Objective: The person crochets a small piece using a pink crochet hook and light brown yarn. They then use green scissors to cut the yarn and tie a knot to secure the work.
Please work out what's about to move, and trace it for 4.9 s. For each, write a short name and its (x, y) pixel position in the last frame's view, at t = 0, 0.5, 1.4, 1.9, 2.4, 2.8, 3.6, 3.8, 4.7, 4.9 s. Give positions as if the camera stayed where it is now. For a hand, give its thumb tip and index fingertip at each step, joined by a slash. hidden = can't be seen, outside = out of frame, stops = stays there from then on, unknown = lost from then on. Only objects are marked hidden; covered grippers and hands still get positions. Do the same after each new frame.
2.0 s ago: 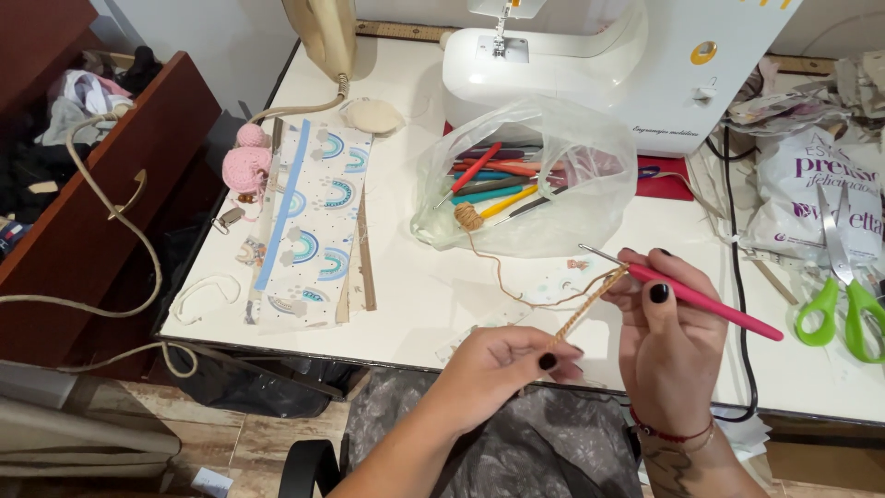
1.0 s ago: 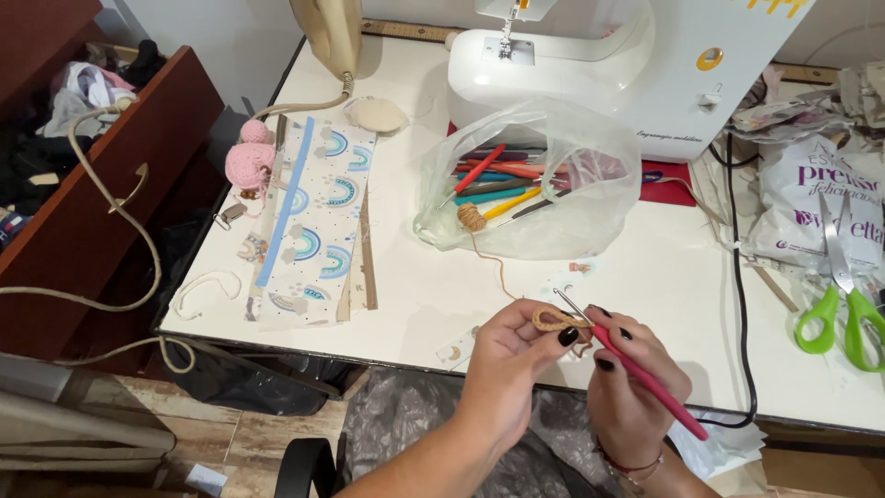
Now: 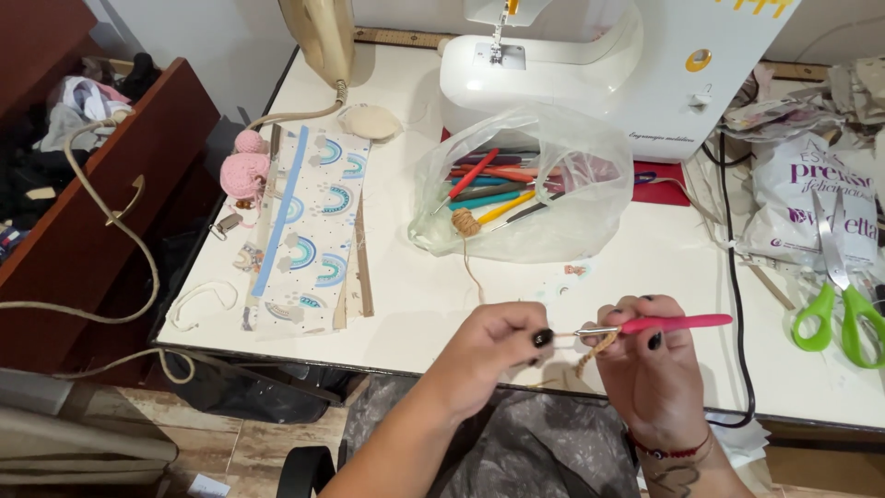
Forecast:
pink crochet hook: (658, 325) (657, 357) (660, 382) (690, 322) (638, 415) (650, 369) (644, 343) (606, 404) (657, 308) (642, 309)
light brown crocheted yarn chain: (596, 347) (583, 342) (589, 353) (566, 345) (536, 364) (575, 349) (541, 344) (539, 355) (550, 339) (551, 343)
left hand: (550, 344)/(541, 359) (585, 344)/(580, 287) (582, 364)/(581, 301) (556, 346)/(567, 307) (569, 352)/(575, 304) (567, 353)/(571, 315) (561, 342)/(555, 281) (569, 350)/(567, 288) (539, 339)/(543, 313) (549, 335)/(559, 285)
right hand: (648, 332)/(639, 311) (627, 353)/(616, 339) (615, 357)/(627, 355) (669, 333)/(667, 296) (592, 374)/(620, 352) (620, 351)/(619, 344) (611, 345)/(616, 308) (564, 359)/(569, 371) (655, 314)/(646, 281) (628, 322)/(619, 292)

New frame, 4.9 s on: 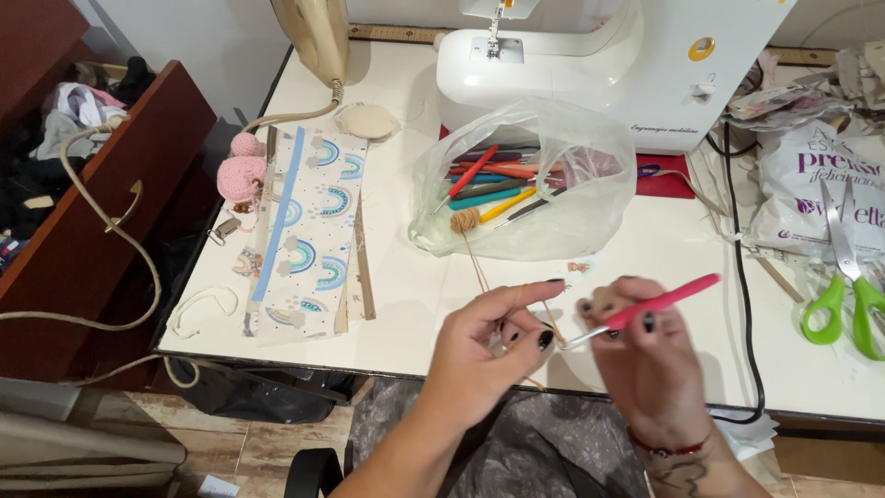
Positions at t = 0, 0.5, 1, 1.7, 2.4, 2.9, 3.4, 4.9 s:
pink crochet hook: (644, 310) (611, 400) (682, 319) (621, 327) (625, 363) (667, 313) (652, 304) (653, 397)
light brown crocheted yarn chain: (552, 346) (553, 356) (554, 350) (549, 348) (574, 350) (544, 357) (551, 353) (567, 340)
left hand: (550, 337)/(559, 287) (575, 364)/(560, 273) (540, 359)/(547, 279) (539, 352)/(559, 301) (564, 374)/(560, 281) (531, 366)/(543, 295) (528, 357)/(518, 355) (566, 349)/(543, 267)
right hand: (630, 323)/(621, 292) (579, 368)/(570, 381) (657, 327)/(656, 297) (605, 342)/(597, 314) (615, 355)/(601, 367) (651, 328)/(641, 286) (643, 317)/(631, 283) (610, 366)/(590, 367)

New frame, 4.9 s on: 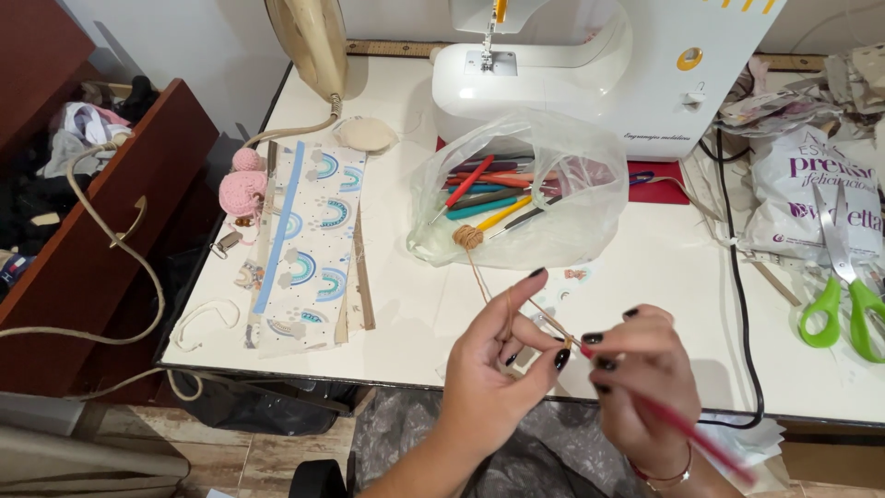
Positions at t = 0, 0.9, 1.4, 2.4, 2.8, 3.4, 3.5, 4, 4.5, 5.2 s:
pink crochet hook: (650, 404) (679, 328) (652, 407) (675, 322) (626, 351) (654, 360) (674, 342) (651, 331) (593, 394) (663, 321)
light brown crocheted yarn chain: (564, 349) (557, 359) (535, 368) (551, 365) (556, 357) (562, 359) (553, 357) (551, 361) (549, 367) (543, 356)
left hand: (564, 357)/(539, 276) (553, 358)/(553, 298) (555, 359)/(550, 297) (543, 360)/(544, 295) (563, 362)/(556, 283) (557, 377)/(546, 283) (548, 373)/(540, 283) (536, 362)/(552, 336) (562, 375)/(552, 282) (530, 364)/(541, 306)
right hand: (607, 374)/(588, 375) (653, 339)/(648, 314) (602, 362)/(588, 371) (658, 332)/(648, 310) (603, 358)/(597, 333) (621, 355)/(608, 355) (644, 342)/(641, 328) (628, 343)/(623, 318) (560, 360)/(562, 375) (635, 326)/(632, 308)

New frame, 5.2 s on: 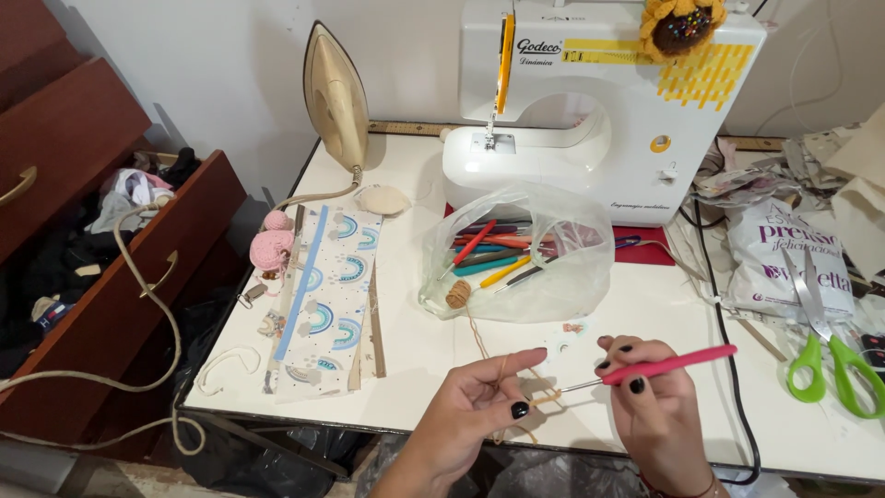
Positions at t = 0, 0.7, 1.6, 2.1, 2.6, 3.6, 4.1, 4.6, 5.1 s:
pink crochet hook: (650, 369) (623, 350) (624, 324) (640, 316) (625, 355) (604, 400) (615, 391) (616, 383) (637, 371)
light brown crocheted yarn chain: (542, 401) (561, 374) (573, 354) (579, 367) (567, 371) (526, 399) (555, 388) (553, 390) (570, 411)
left hand: (529, 407)/(539, 354) (539, 384)/(554, 331) (559, 394)/(567, 382) (551, 425)/(561, 420) (552, 411)/(550, 394) (547, 402)/(535, 373) (539, 410)/(543, 362) (538, 425)/(544, 362) (536, 379)/(557, 345)
right hand: (625, 374)/(621, 358) (608, 352)/(602, 339) (610, 325)/(599, 302) (622, 317)/(621, 290) (596, 350)/(593, 328) (568, 387)/(575, 385) (584, 379)/(592, 383) (583, 366)/(594, 376) (612, 381)/(622, 366)

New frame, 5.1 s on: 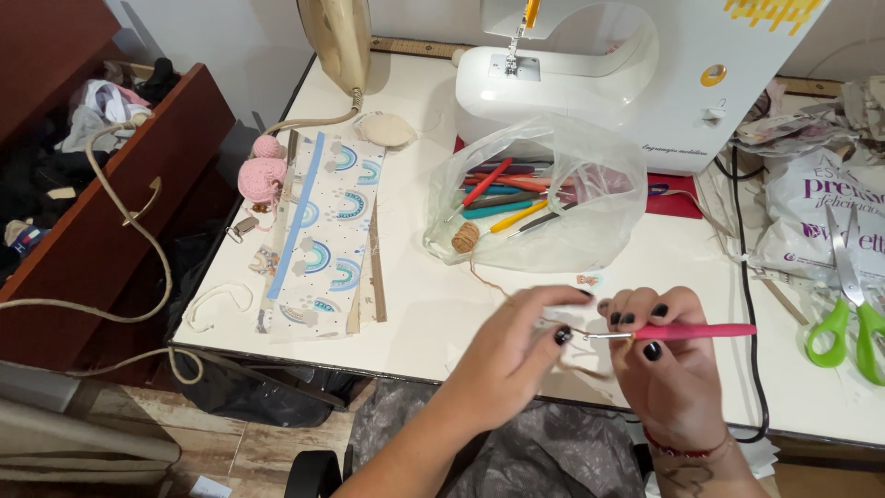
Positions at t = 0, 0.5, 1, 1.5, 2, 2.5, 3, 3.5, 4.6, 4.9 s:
pink crochet hook: (672, 332) (697, 332) (859, 263) (802, 282) (753, 300) (696, 348) (696, 407) (723, 393) (701, 429) (654, 429)
light brown crocheted yarn chain: (592, 369) (598, 360) (722, 331) (697, 343) (673, 355) (613, 335) (607, 352) (616, 362) (608, 363) (614, 388)
left hand: (555, 333)/(582, 299) (546, 312)/(552, 337) (474, 173)/(504, 166) (517, 189)/(536, 158) (623, 314)/(632, 322) (611, 343)/(603, 261) (608, 355)/(596, 288) (618, 370)/(619, 306) (605, 373)/(603, 310) (615, 387)/(609, 300)
right hand: (642, 341)/(654, 325) (660, 344)/(678, 333) (846, 266)/(876, 233) unknown

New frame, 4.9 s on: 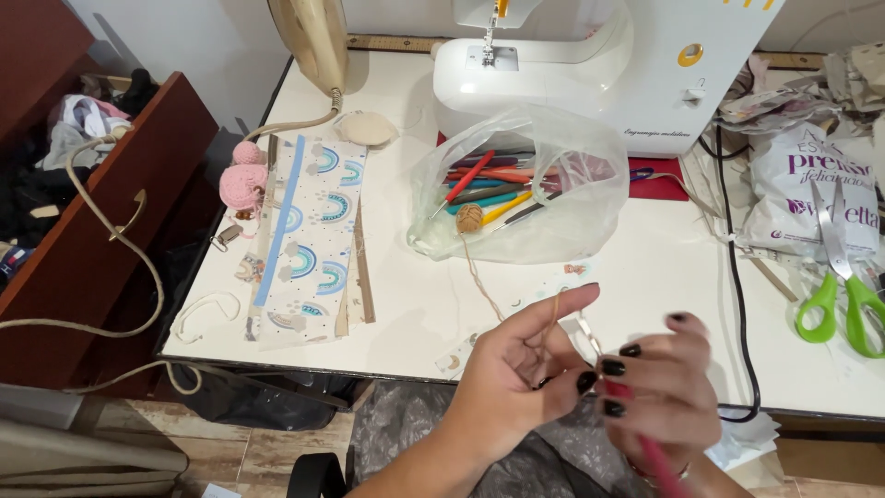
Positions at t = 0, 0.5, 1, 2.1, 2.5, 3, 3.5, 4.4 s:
pink crochet hook: (636, 422) (719, 338) (678, 364) (625, 350) (666, 294) (688, 262) (689, 263) (625, 296)
light brown crocheted yarn chain: (595, 382) (581, 377) (586, 356) (577, 369) (590, 349) (599, 319) (553, 298) (559, 344)
left hand: (595, 382)/(588, 292) (566, 382)/(585, 305) (582, 367)/(586, 301) (583, 391)/(598, 310) (503, 320)/(490, 285) (545, 374)/(567, 366) (443, 340)/(460, 325) (551, 314)/(558, 301)
right hand: (613, 402)/(604, 409) (678, 357)/(682, 338) (623, 367)/(623, 349) (604, 359)/(600, 348) (637, 307)/(651, 288) (649, 270)/(661, 252) (648, 266)/(669, 247) (587, 312)/(601, 293)

